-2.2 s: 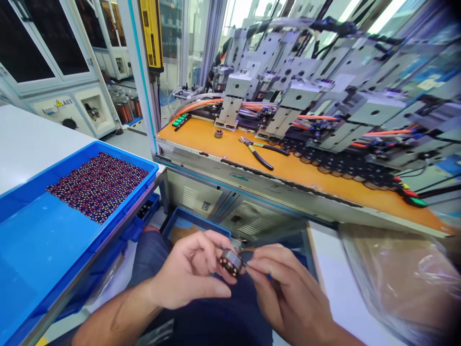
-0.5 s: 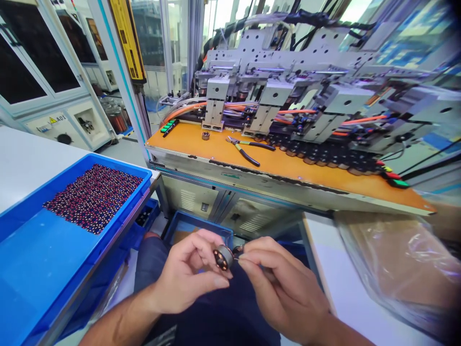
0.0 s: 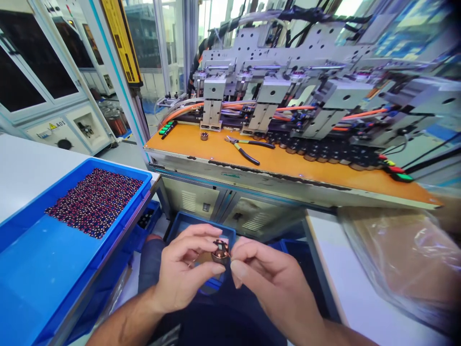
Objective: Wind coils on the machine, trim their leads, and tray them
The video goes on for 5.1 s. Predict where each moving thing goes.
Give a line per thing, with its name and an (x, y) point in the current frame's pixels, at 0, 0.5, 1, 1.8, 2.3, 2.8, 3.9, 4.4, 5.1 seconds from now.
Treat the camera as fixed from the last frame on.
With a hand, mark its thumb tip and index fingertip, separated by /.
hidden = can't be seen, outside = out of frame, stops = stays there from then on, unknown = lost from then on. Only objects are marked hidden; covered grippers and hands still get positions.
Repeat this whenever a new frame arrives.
copper-wound stator coil: (220, 253) (219, 252) (221, 256) (218, 256) (225, 267) (240, 251) (229, 256) (219, 254) (200, 243)
left hand: (224, 272)/(218, 251) (223, 270)/(214, 249) (226, 277)/(219, 258) (225, 275)/(220, 262) (230, 291)/(227, 276) (220, 267)/(218, 240) (231, 266)/(234, 249) (220, 263)/(232, 253) (198, 253)/(204, 248)
right hand: (230, 262)/(237, 278) (231, 268)/(236, 260) (242, 264)/(239, 263) (241, 260)/(236, 271) (232, 259)/(211, 271) (243, 256)/(244, 251) (251, 261)/(253, 271) (250, 273)/(232, 263) (224, 145)/(231, 136)

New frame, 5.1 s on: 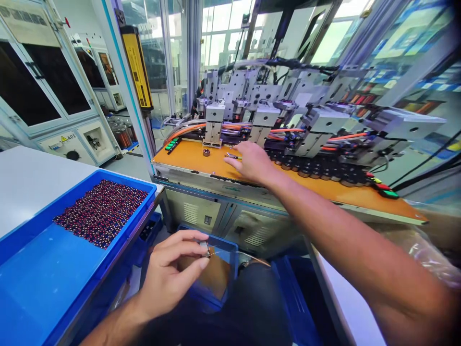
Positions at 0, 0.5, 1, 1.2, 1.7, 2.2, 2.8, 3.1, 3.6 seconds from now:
copper-wound stator coil: (205, 251) (186, 242) (194, 243) (197, 244) (199, 245) (200, 246) (199, 253) (199, 258) (200, 259)
green and black wire cutters: (238, 160) (246, 170) (241, 272) (232, 285) (225, 279) (227, 276) (231, 283) (229, 285) (230, 287)
left hand: (204, 260)/(209, 255) (187, 253)/(191, 247) (194, 256)/(199, 248) (197, 256)/(203, 249) (198, 259)/(204, 250) (200, 258)/(204, 250) (196, 267)/(186, 255) (195, 272)/(188, 250) (196, 276)/(189, 243)
right hand: (226, 161)/(232, 154) (240, 176)/(248, 173) (246, 286)/(233, 255) (242, 323)/(226, 270) (240, 317)/(220, 265) (234, 309)/(218, 266) (243, 327)/(224, 271) (241, 330)/(220, 273) (240, 328)/(222, 277)

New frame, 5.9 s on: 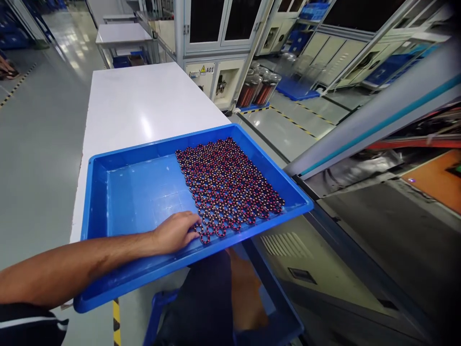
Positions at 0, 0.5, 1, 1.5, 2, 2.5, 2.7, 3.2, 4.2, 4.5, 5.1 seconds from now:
copper-wound stator coil: outside outside outside outside outside outside (300, 312) outside hidden hidden hidden
left hand: (197, 236)/(201, 228) (197, 241)/(206, 218) (226, 218)/(229, 191) unknown

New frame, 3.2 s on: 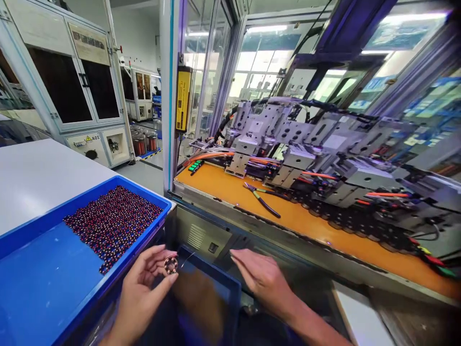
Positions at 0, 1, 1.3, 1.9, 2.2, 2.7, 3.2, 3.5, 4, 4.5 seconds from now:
copper-wound stator coil: (171, 266) (231, 294) (236, 307) (231, 313) (236, 317) (237, 326) outside (240, 342) (238, 341) outside
left hand: (174, 270)/(164, 248) (245, 323)/(251, 290) (255, 337)/(253, 298) (240, 338)/(238, 291) outside/(256, 312) outside/(258, 319) outside outside/(254, 332) outside/(259, 334) outside/(262, 343)
right hand: (241, 258)/(229, 255) outside (267, 323)/(265, 337) (261, 324)/outside (263, 327)/(266, 341) (272, 334)/outside outside/(254, 331) (253, 307)/(266, 331) (259, 342)/outside (264, 345)/outside

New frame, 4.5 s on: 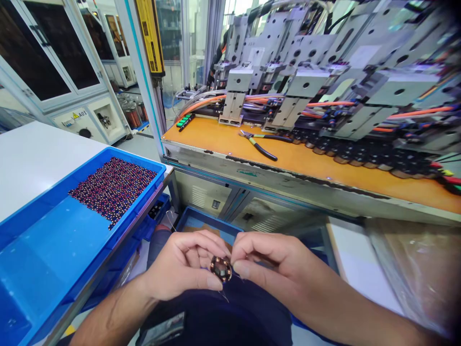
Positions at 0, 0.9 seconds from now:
left hand: (226, 295)/(227, 260) (222, 311)/(227, 266)
right hand: (231, 262)/(241, 281) (254, 274)/(247, 270)

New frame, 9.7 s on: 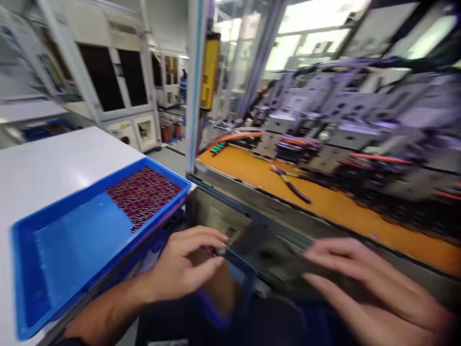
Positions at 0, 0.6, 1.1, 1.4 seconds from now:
copper-wound stator coil: (218, 250) (214, 242) (210, 236) (208, 233)
green and black wire cutters: (290, 181) (290, 181) (280, 177) (295, 189)
left hand: (223, 259)/(233, 252) (232, 286)/(240, 275) (207, 250)/(211, 244) (206, 241)/(211, 236)

